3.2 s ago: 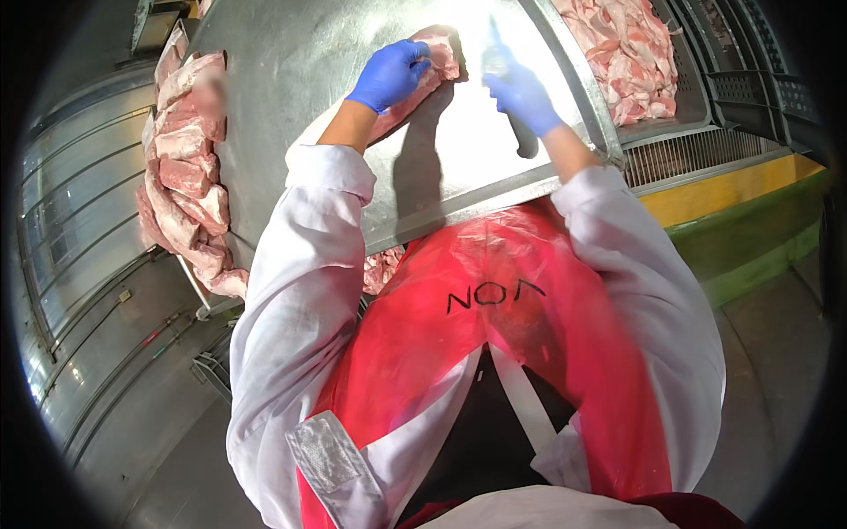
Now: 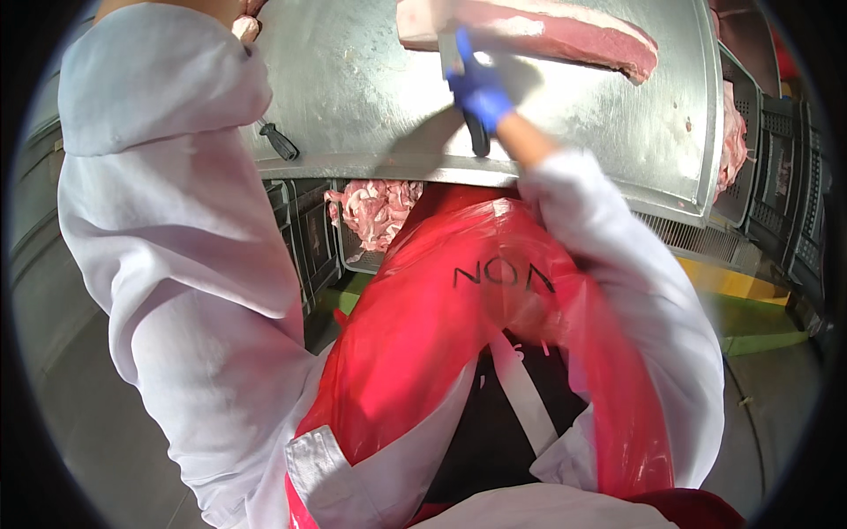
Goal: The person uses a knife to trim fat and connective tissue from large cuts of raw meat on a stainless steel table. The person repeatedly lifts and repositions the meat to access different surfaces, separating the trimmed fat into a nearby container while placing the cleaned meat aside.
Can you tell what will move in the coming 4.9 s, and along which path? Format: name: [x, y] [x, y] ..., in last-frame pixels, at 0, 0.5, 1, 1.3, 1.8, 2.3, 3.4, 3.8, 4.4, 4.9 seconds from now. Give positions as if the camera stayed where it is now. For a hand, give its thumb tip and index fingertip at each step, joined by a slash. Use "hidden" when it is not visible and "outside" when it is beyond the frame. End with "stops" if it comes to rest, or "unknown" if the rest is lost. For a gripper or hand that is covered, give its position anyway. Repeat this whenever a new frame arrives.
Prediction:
black-handled butcher knife: [459, 79] [430, 76] [396, 87] [512, 65] [645, 131] [576, 26] [619, 117] [553, 31] [553, 99] [505, 76]
long pork loin: [529, 34] [529, 34] [529, 34] [529, 34] [529, 34] [514, 29] [518, 26] [514, 23] [509, 22] [515, 24]
strip of pork fat: [443, 11] outside hidden [765, 123] [747, 152] hidden hidden hidden hidden hidden
left hand: outside [135, 170]/[148, 141] unknown
right hand: [456, 81]/[460, 37] [421, 71]/[423, 39] [402, 105]/[380, 56] [521, 84]/[507, 21] [642, 139]/[651, 100] [571, 31]/outside [619, 154]/[629, 110] [547, 26]/outside [553, 103]/[540, 59] [502, 76]/[490, 39]

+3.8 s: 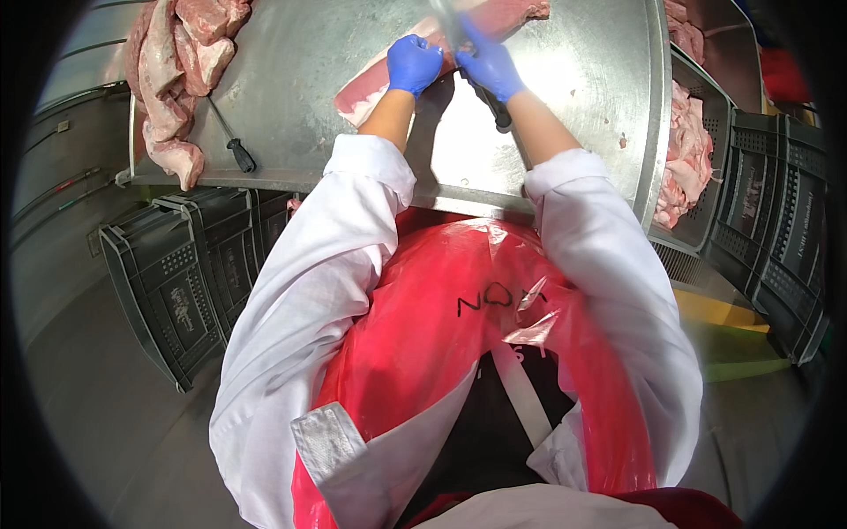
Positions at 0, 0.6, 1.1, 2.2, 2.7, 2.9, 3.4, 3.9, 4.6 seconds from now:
black-handled butcher knife: [466, 56] [460, 123] [417, 104] [503, 49] [548, 1] [550, 14] [602, 78] [519, 16] [513, 46]
long pork loin: [439, 50] [432, 50] [427, 54] [426, 58] [438, 52] [448, 51] [461, 55] [462, 52] [443, 64]
thin pink meat trimming: hidden [399, 63] [374, 69] [262, 228] hidden hidden hidden hidden hidden
left hand: [437, 48]/[426, 55] [394, 40]/[398, 46] [356, 38]/[361, 44] [221, 253]/[221, 251] [373, 93]/[360, 67] [434, 82]/[424, 41] [500, 20]/[480, 2] outside outside
right hand: [458, 52]/[463, 14] [460, 127]/[449, 85] [412, 105]/[406, 70] [495, 60]/[510, 25] [540, 10]/outside [540, 24]/[561, 6] [590, 90]/[617, 65] [515, 13]/outside [509, 48]/[514, 18]

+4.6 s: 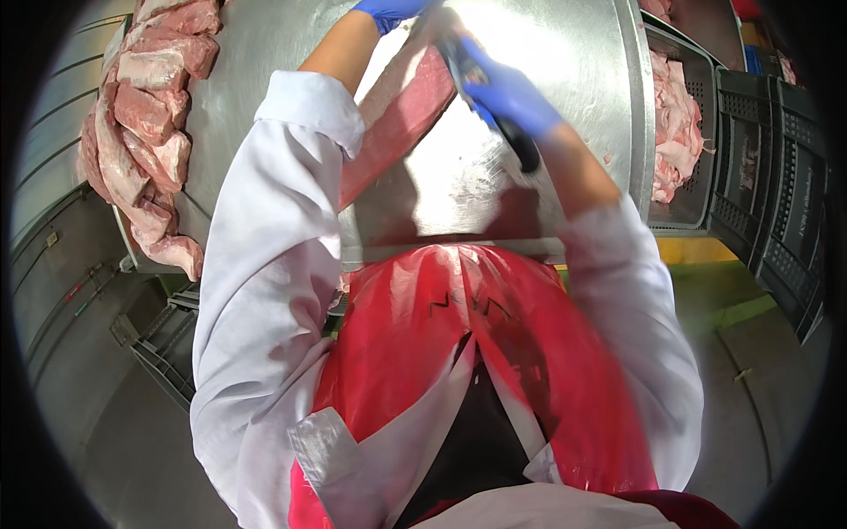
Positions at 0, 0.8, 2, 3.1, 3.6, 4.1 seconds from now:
black-handled butcher knife: [474, 82] [438, 98] [427, 122] [383, 143] [374, 215] [322, 186]
long pork loin: [404, 108] [389, 120] [380, 133] [348, 150] stops
long strip of connective tissue: [430, 19] [397, 37] [372, 81] [323, 122] [257, 188] [201, 295]
left hand: outside/[432, 3] outside [374, 49]/[373, 37] [307, 46]/[309, 52] [188, 113]/[194, 121] [107, 264]/[110, 272]
right hand: [470, 89]/[467, 44] [445, 109]/[432, 67] [413, 120]/[403, 79] [380, 147]/[364, 106] [362, 200]/[346, 159] [328, 197]/[311, 157]

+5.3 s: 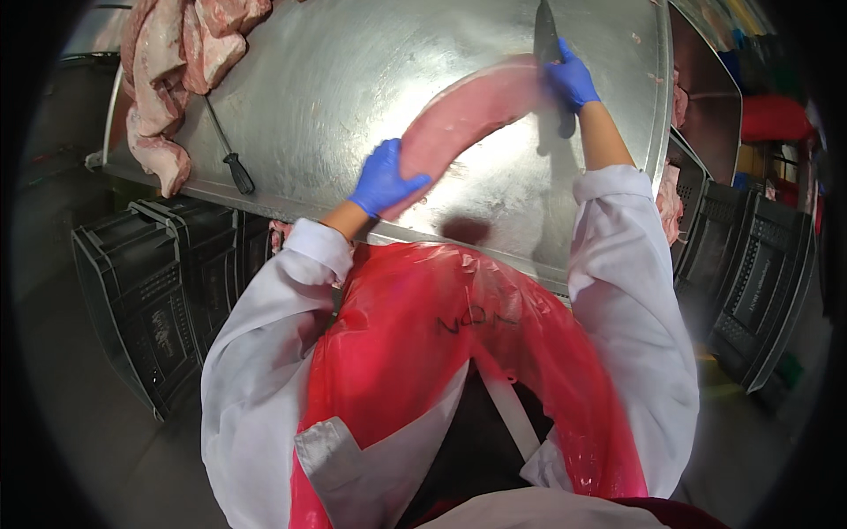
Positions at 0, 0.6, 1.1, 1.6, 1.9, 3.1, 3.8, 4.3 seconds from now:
black-handled butcher knife: [551, 56] [581, 115] [562, 82] [555, 84] [548, 109] [519, 122] [497, 169] [439, 233]
long pork loin: [461, 119] [510, 148] [506, 144] [505, 144] [502, 148] [499, 144] [477, 205] [477, 205]
wide flap of meat and membrane: hidden hidden hidden [538, 48] [536, 55] [514, 52] [483, 118] hidden
left hand: [427, 177]/[402, 147] [526, 53]/[515, 35] [522, 54]/[524, 53] [539, 50]/[536, 48] [544, 42]/[543, 40] [557, 6]/[550, 11] outside unknown
right hand: [548, 65]/[560, 39] [570, 115]/[599, 100] [556, 82]/[583, 65] [546, 85]/[553, 57] [544, 103]/[547, 73] [527, 130]/[511, 96] [515, 195]/[493, 156] [455, 238]/[427, 202]

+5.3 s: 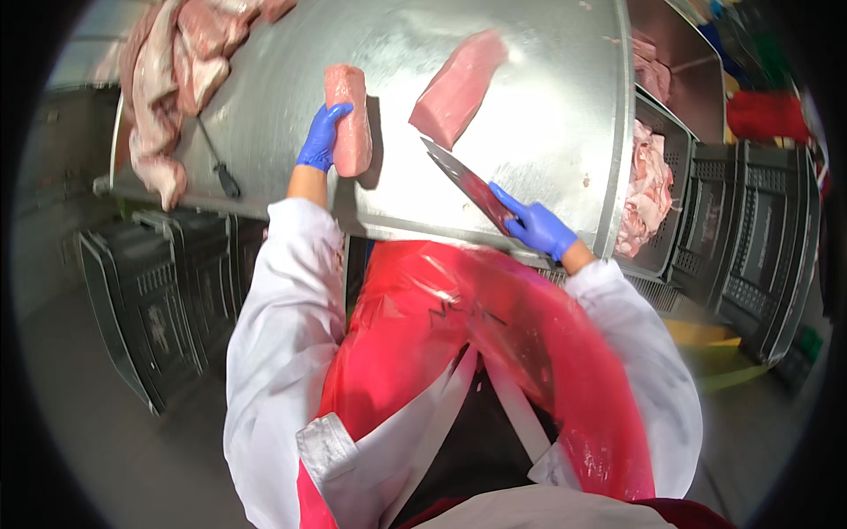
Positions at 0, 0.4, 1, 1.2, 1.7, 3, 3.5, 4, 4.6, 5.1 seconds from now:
black-handled butcher knife: [490, 202] [573, 205] [552, 187] [511, 145] [508, 131] [513, 127] [497, 117] [541, 140] [538, 129] [533, 42]
long pork loin: [458, 90] [479, 85] [635, 4] outside hidden hidden hidden hidden hidden hidden
fat-covered pork loin: hidden hidden hidden hidden [203, 31] [188, 36] [207, 32] [358, 38] [386, 65] [453, 73]
left hand: [352, 94]/[356, 90] [479, 101]/[456, 50] outside outside [222, 40]/[199, 53] [191, 50]/[197, 50] [259, 43]/[258, 41] [349, 61]/[337, 36] [393, 68]/[383, 38] [477, 48]/[467, 10]
right hand: [509, 217]/[495, 181] [567, 231]/[584, 196] [549, 213]/[567, 179] [511, 169]/[525, 131] [503, 150]/[525, 120] [504, 141]/[527, 116] [492, 129]/[514, 101] [529, 146]/[558, 131] [521, 136]/[552, 122] [530, 31]/[547, 15]

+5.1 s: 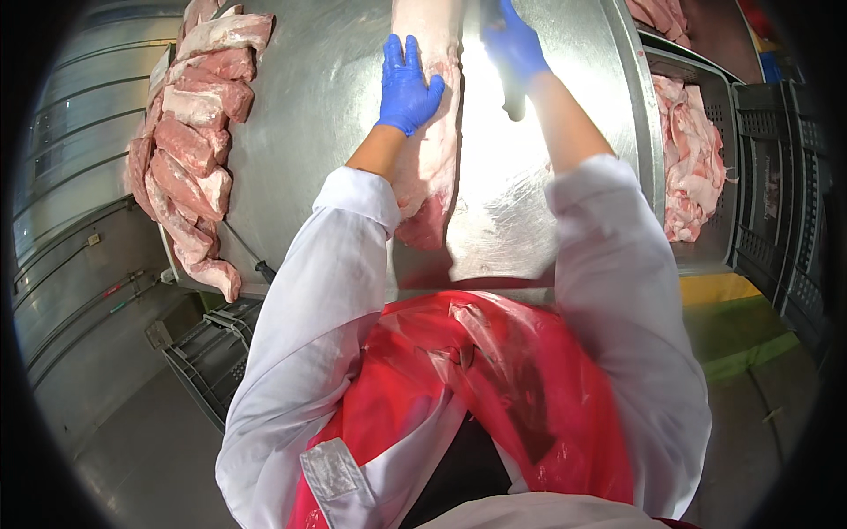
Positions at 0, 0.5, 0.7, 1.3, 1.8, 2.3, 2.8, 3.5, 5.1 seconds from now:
black-handled butcher knife: [500, 40] [485, 39] [484, 49] [479, 93] [469, 170] [510, 312] [617, 281] [494, 88] [428, 275]
fat-covered pork loin: [426, 119] [428, 124] [428, 127] [432, 138] [430, 147] [436, 125] [426, 157] [434, 163] [397, 218]
left hand: [440, 78]/[408, 38] [440, 77]/[411, 36] [442, 75]/[413, 34] [428, 76]/[406, 32] [434, 69]/[411, 29] [460, 124]/[427, 75] [413, 113]/[419, 106] [457, 71]/[455, 59] unknown
right hand: [490, 29]/outside [463, 10]/outside outside [464, 92]/[468, 51] [462, 168]/[472, 122] [514, 338]/[527, 297] [600, 322]/[631, 281] [496, 104]/[486, 60] [448, 278]/[405, 256]

